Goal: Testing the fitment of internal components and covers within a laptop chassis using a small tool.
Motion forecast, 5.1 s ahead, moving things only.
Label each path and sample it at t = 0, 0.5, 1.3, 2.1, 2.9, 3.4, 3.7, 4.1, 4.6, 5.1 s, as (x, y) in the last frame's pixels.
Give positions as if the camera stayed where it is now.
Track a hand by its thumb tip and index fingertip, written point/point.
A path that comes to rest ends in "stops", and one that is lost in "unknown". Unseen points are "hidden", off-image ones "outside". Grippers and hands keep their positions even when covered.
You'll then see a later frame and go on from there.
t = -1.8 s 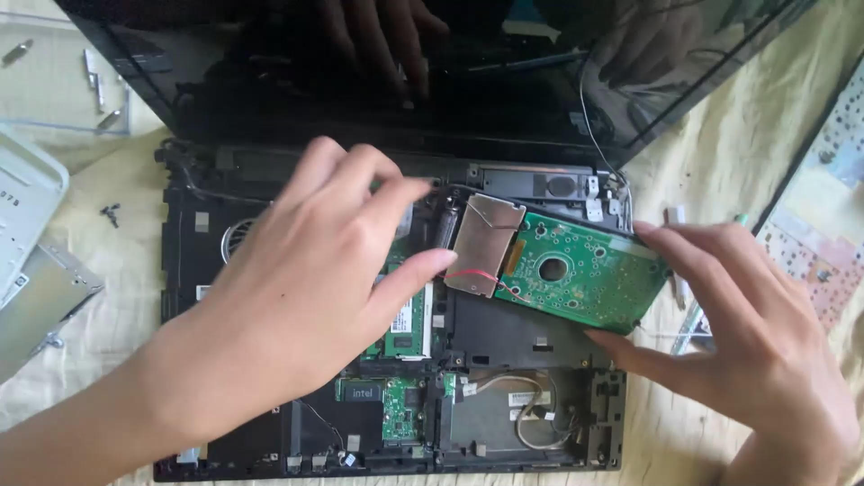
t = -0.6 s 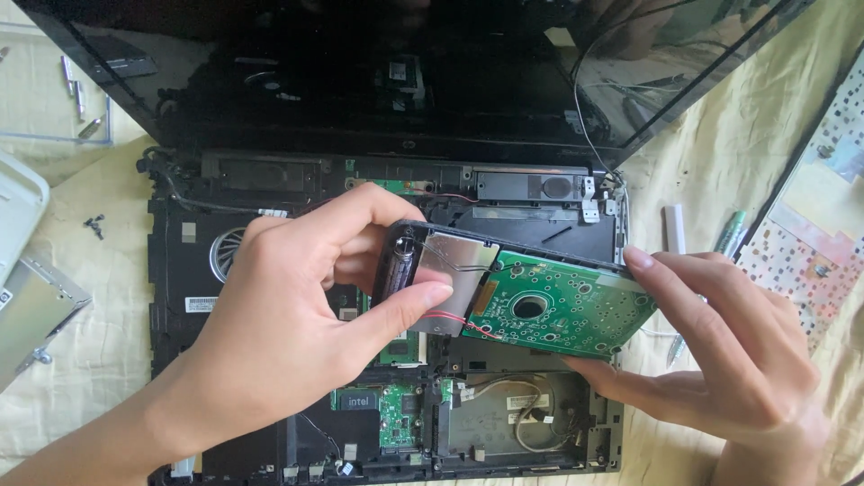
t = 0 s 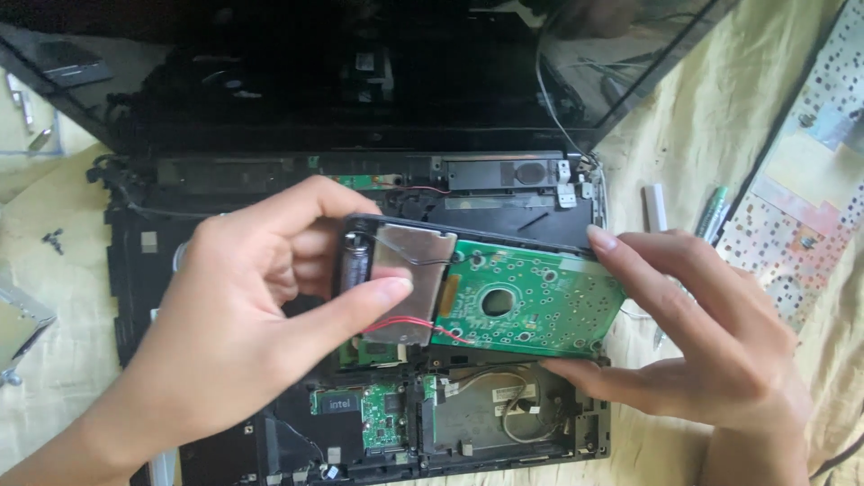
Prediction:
black Casio calculator: (479, 288) (466, 291) (484, 290) (437, 388) (430, 457) (485, 437) (528, 387) (505, 339) (504, 340) (496, 417)
left hand: (404, 292)/(393, 247) (379, 272)/(382, 239) (364, 294)/(402, 197) (316, 229)/(408, 168) (457, 345)/(530, 350) (575, 345)/(623, 354) (502, 289)/(530, 256) (463, 338)/(508, 297) (474, 351)/(520, 287) outside/(516, 263)
right hand: (545, 352)/(602, 240) (579, 329)/(568, 242) (624, 299)/(577, 238) outside/(522, 424) (560, 459)/(507, 394) (545, 400)/(479, 349) (592, 374)/(518, 319) (540, 430)/(495, 293) (535, 430)/(496, 292) outside/(489, 376)

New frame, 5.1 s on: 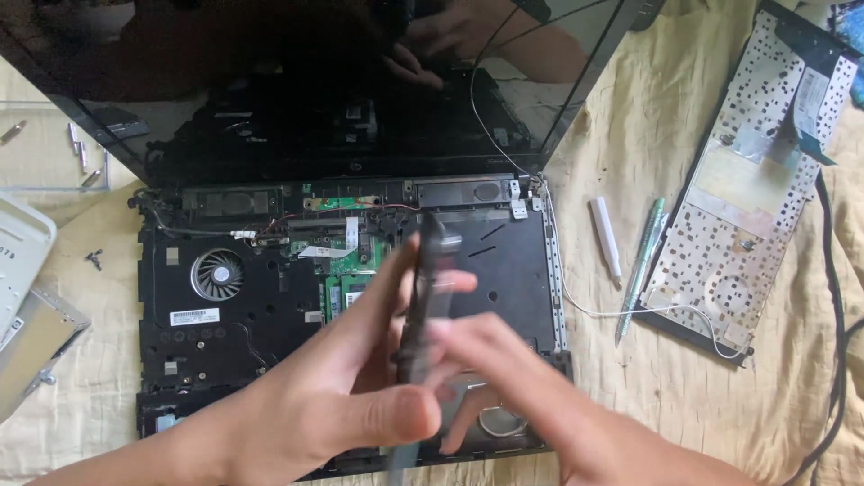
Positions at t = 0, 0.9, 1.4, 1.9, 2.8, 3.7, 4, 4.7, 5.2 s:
black Casio calculator: (421, 344) (295, 374) (300, 363) (287, 337) (336, 340) (326, 318) (346, 319) stops
left hand: (420, 388)/(461, 257) (314, 341)/(402, 312) (329, 354)/(388, 328) (270, 243)/(345, 252) (329, 368)/(314, 217) (359, 412)/(261, 182) (381, 421)/(276, 181) (390, 404)/(269, 182) (379, 403)/(283, 188)
right hand: outside/(426, 328) (463, 377)/(438, 343) (457, 369)/(436, 339) (434, 428)/(430, 433) (398, 463)/(403, 354) (405, 416)/(414, 351) (421, 426)/(427, 347) (441, 444)/(431, 350) (456, 413)/(432, 357)

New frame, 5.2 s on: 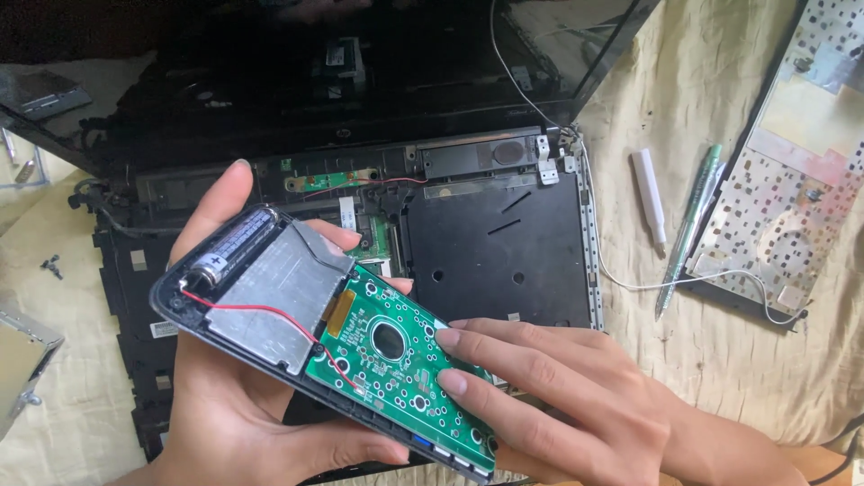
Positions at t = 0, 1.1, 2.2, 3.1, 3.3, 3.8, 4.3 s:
black Casio calculator: (337, 340) (334, 375) (366, 375) (387, 400) (387, 400) (382, 405) (394, 399)
left hand: (391, 458)/(239, 171) (178, 443)/(266, 415) (261, 353)/(308, 280) (314, 372)/(360, 312) (311, 372)/(357, 314) (286, 377)/(368, 316) (287, 357)/(366, 307)
right hand: (487, 448)/(451, 371) (493, 434)/(507, 391) (463, 429)/(446, 410) (487, 438)/(451, 376) (477, 413)/(455, 393) (463, 426)/(428, 393) (480, 419)/(460, 394)

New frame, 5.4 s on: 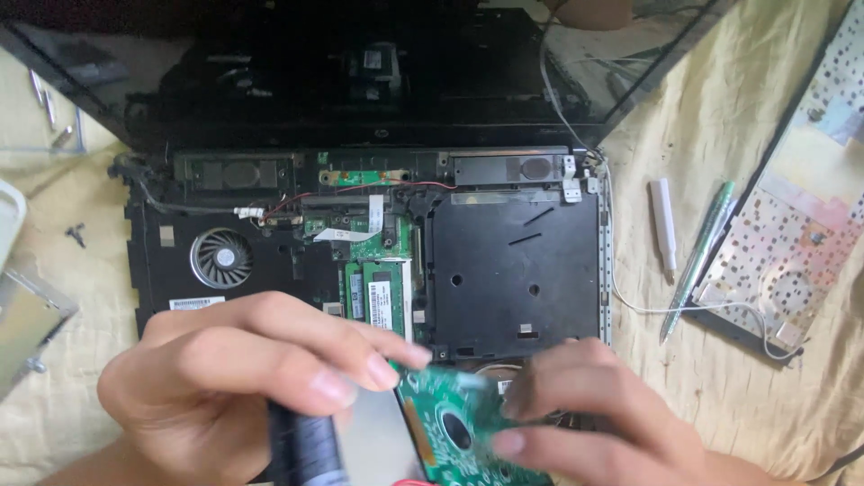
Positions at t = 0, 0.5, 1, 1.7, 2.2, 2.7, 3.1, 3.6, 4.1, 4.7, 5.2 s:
black Casio calculator: (412, 432) (445, 434) (468, 425) (446, 419) (431, 357) (432, 364) (426, 362) (432, 359) (438, 353) (445, 380) (418, 325)
left hand: (324, 458)/(334, 387) outside outside/(342, 461) (379, 367)/(387, 343) (362, 332)/(390, 296) (356, 339)/(394, 301) (349, 317)/(391, 277) (360, 319)/(396, 280) (364, 312)/(402, 273) (376, 324)/(421, 297) (323, 261)/(372, 228)
right hand: outside/(497, 433) outside/(533, 443) outside/(497, 477) (534, 461)/(503, 422) (515, 418)/(494, 377) (519, 415)/(497, 370) (517, 388)/(486, 363) (516, 383)/(476, 342) (514, 369)/(473, 309) (494, 391)/(442, 363) (479, 417)/(461, 413)

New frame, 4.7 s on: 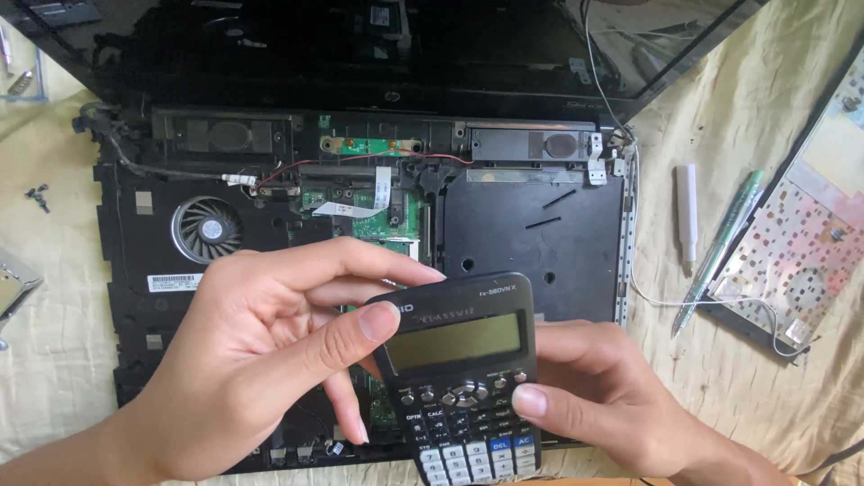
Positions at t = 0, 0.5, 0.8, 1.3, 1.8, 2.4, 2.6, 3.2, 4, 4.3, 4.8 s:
black Casio calculator: (462, 381) (432, 318) (435, 296) (449, 287) (455, 327) (447, 379) (451, 357) (505, 308) (446, 425) (464, 418) (492, 397)
left hand: (390, 318)/(437, 287) (332, 244)/(385, 208) (297, 229)/(362, 175) (345, 264)/(370, 201) (362, 292)/(399, 210) (393, 328)/(436, 259) (376, 314)/(417, 233) (448, 407)/(410, 392) (433, 426)/(450, 399) (435, 440)/(454, 399) (448, 438)/(484, 352)
right hand: (515, 394)/(453, 359) (493, 419)/(472, 412) (488, 408)/(481, 402) (486, 386)/(506, 337) (478, 408)/(472, 333) (497, 409)/(461, 382) (458, 445)/(449, 320) (479, 418)/(491, 320) (584, 415)/(539, 360) (533, 432)/(530, 375) (569, 381)/(484, 344)

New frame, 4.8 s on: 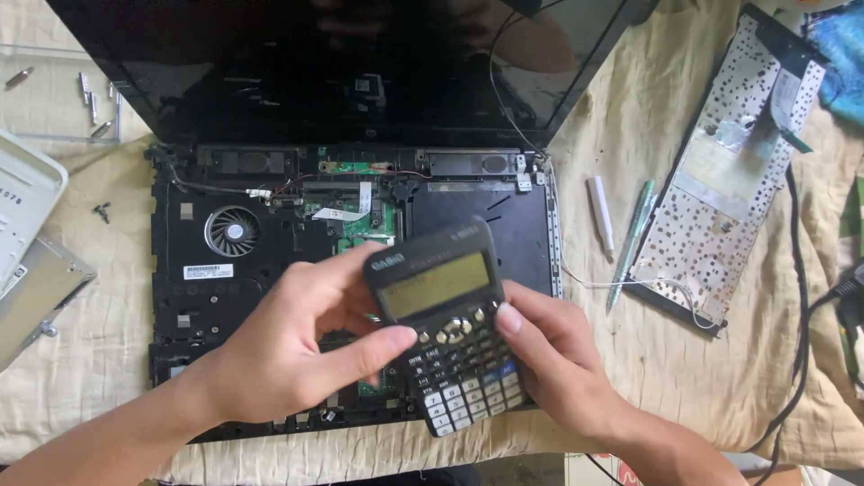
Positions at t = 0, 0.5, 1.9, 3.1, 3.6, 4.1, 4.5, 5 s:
black Casio calculator: (448, 327) (436, 309) (431, 292) (557, 201) (558, 238) (573, 292) (576, 258) (567, 272)
white calculator back cover: (24, 200) (24, 200) (24, 200) hidden (393, 206) (399, 278) (465, 284) (493, 265)
left hand: (414, 342)/(439, 289) (400, 313)/(423, 267) (366, 296)/(398, 230) unknown
right hand: (503, 311)/(446, 303) (476, 361)/(434, 310) (505, 302)/(465, 278) (593, 165)/(580, 125) (578, 163)/(565, 115) (625, 280)/(548, 160) (621, 236)/(551, 129) (547, 346)/(611, 184)

